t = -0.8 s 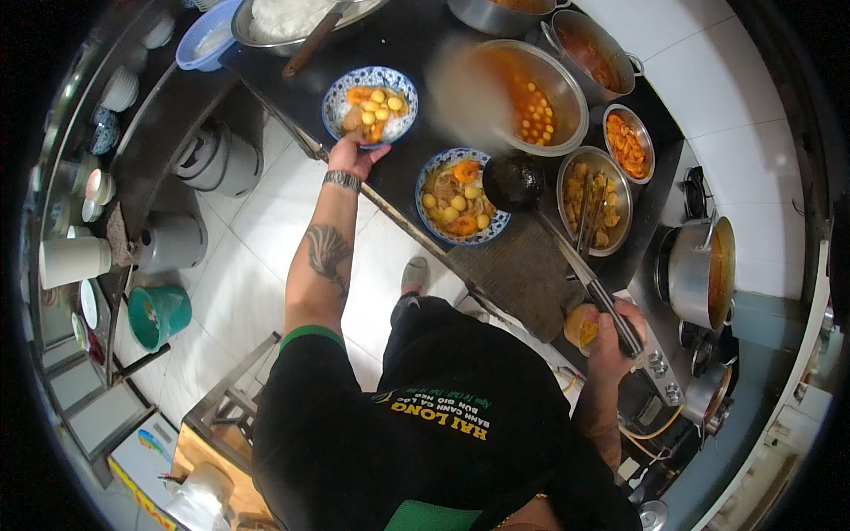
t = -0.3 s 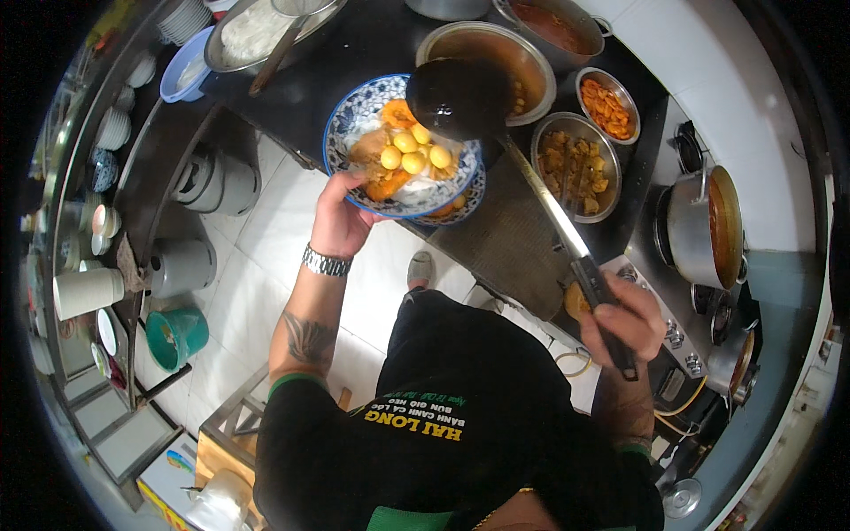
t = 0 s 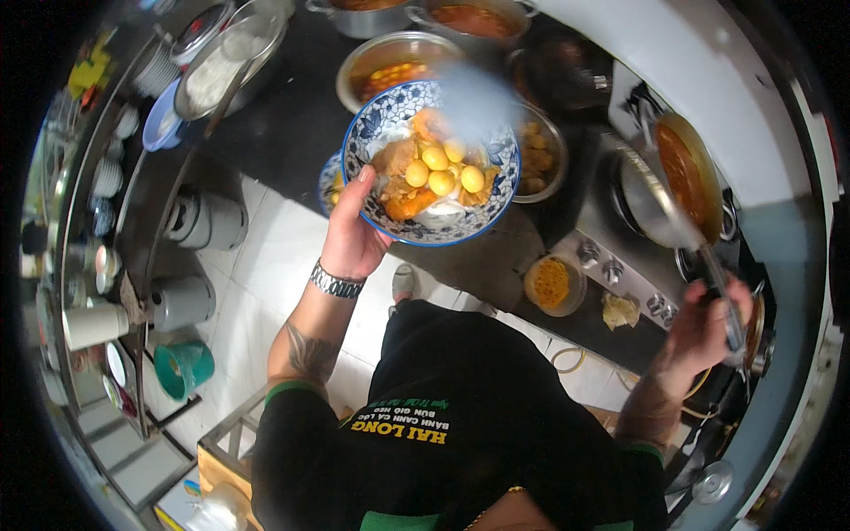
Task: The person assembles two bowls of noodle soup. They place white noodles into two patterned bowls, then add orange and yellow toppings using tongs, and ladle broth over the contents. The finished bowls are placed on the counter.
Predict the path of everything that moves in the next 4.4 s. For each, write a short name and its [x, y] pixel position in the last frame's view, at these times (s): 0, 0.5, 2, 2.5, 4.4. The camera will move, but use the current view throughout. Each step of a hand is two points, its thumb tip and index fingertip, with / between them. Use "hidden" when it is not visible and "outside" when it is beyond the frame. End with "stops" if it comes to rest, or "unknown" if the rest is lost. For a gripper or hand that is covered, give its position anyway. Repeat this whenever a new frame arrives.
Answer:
blue patterned bowl of noodles: [430, 163] [601, 211] [682, 174] [684, 176] [679, 184]
long ladle with black handle: [651, 186] [726, 234] [753, 212] stops
left hand: [362, 169]/[395, 155] [555, 177]/[581, 185] [668, 129]/[666, 154] [670, 135]/[669, 158] [662, 143]/[660, 163]
right hand: [721, 305]/[732, 289] [723, 268]/[728, 257] [793, 262]/[797, 248] [769, 309]/[785, 299] [780, 290]/[792, 279]

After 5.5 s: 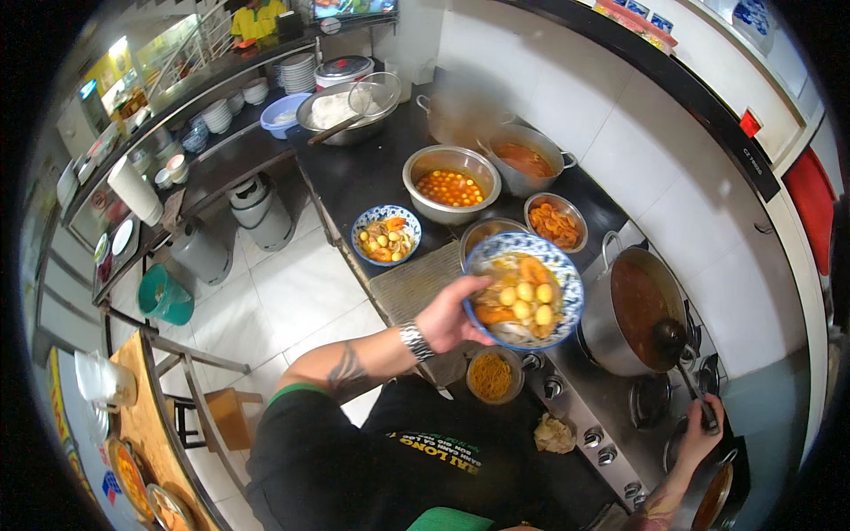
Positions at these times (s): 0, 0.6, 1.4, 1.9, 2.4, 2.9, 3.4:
blue patterned bowl of noodles: [522, 291] [306, 272] [191, 261] [179, 192] [164, 134] [169, 101] [170, 100]
blue patterned bowl of noodles: [386, 235] [386, 235] [402, 243] [303, 193] [235, 103] [222, 66] [206, 73]
long ladle with black handle: [684, 373] [662, 375] hidden hidden hidden hidden hidden
left hand: [483, 276]/[503, 283] [266, 288]/[292, 278] [165, 274]/[183, 266] [158, 201]/[172, 197] [147, 141]/[160, 141] [160, 108]/[167, 109] [162, 105]/[165, 110]
right hand: [700, 404]/[706, 399] [664, 383]/[671, 387] [424, 280]/[424, 278] [333, 229]/[341, 224] [256, 114]/[259, 115] [234, 65]/[233, 70] [215, 68]/[214, 74]

